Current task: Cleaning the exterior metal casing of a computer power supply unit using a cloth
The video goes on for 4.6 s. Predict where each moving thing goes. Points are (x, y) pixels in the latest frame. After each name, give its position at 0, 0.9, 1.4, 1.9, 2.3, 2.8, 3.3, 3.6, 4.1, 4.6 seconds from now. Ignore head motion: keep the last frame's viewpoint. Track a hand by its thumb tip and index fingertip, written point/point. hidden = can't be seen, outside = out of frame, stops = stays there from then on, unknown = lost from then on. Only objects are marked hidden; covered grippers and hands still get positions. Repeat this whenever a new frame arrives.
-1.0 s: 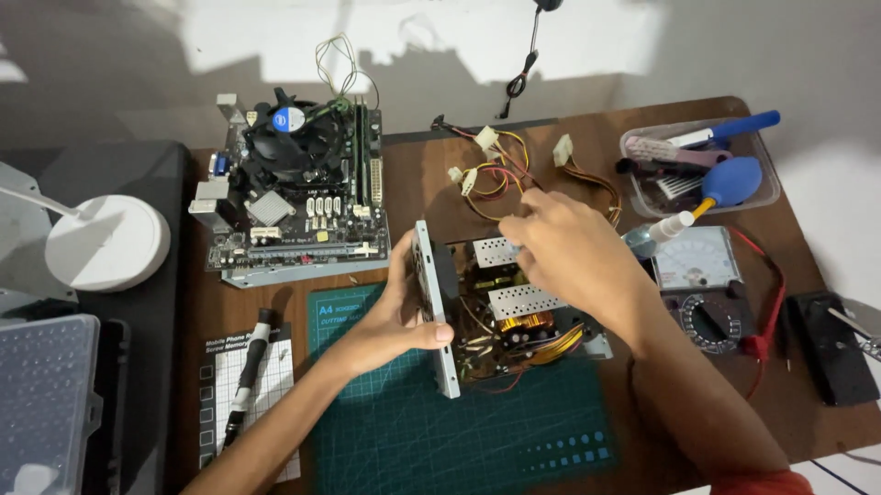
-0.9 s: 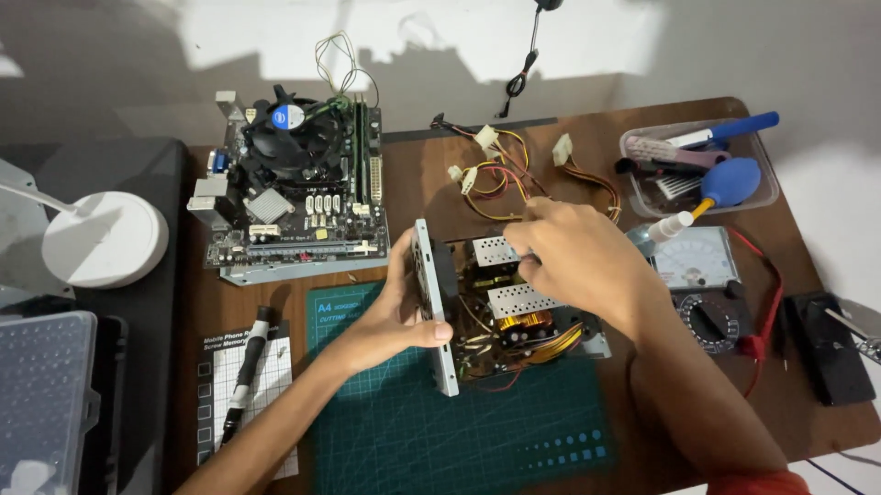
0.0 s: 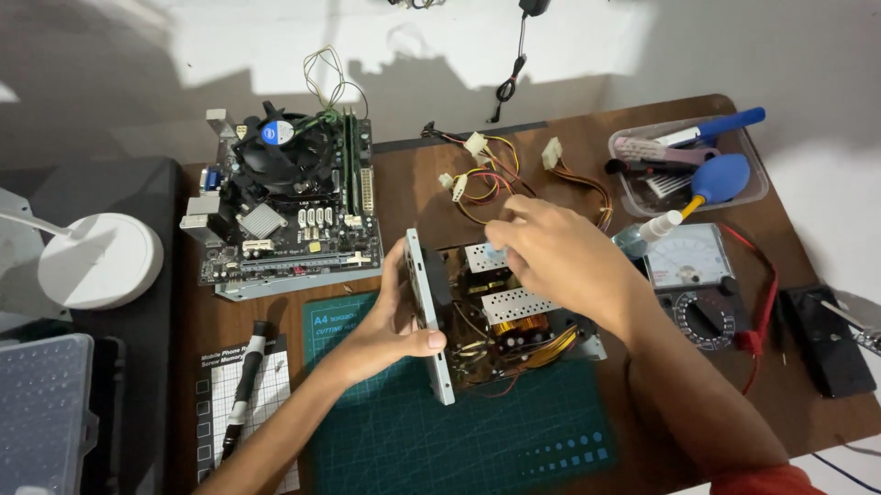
small light blue cloth: (496, 256) (505, 253) (499, 263) (503, 266) (505, 290) (503, 289) (499, 304) (503, 311) (523, 292) (518, 295)
right hand: (520, 254)/(506, 256) (510, 260)/(498, 260) (507, 270)/(496, 270) (510, 274)/(505, 274) (507, 307)/(501, 313) (519, 311)/(518, 318) (514, 320)/(472, 295) (504, 334)/(504, 320) (546, 283)/(550, 302) (551, 296)/(543, 309)

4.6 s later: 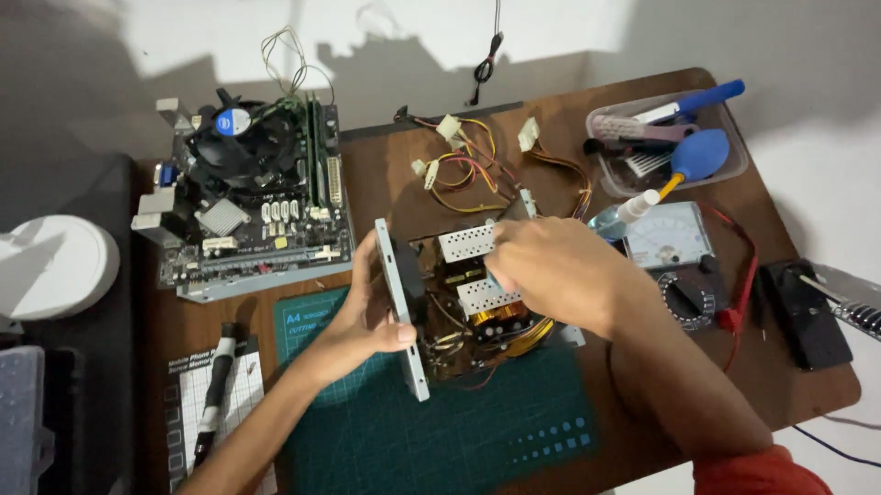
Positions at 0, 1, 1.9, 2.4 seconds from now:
small light blue cloth: (496, 282) (455, 233) (416, 285) (419, 263)
right hand: (528, 281)/(522, 295) (473, 242)/(458, 243) (424, 285)/(400, 277) (430, 275)/(398, 252)

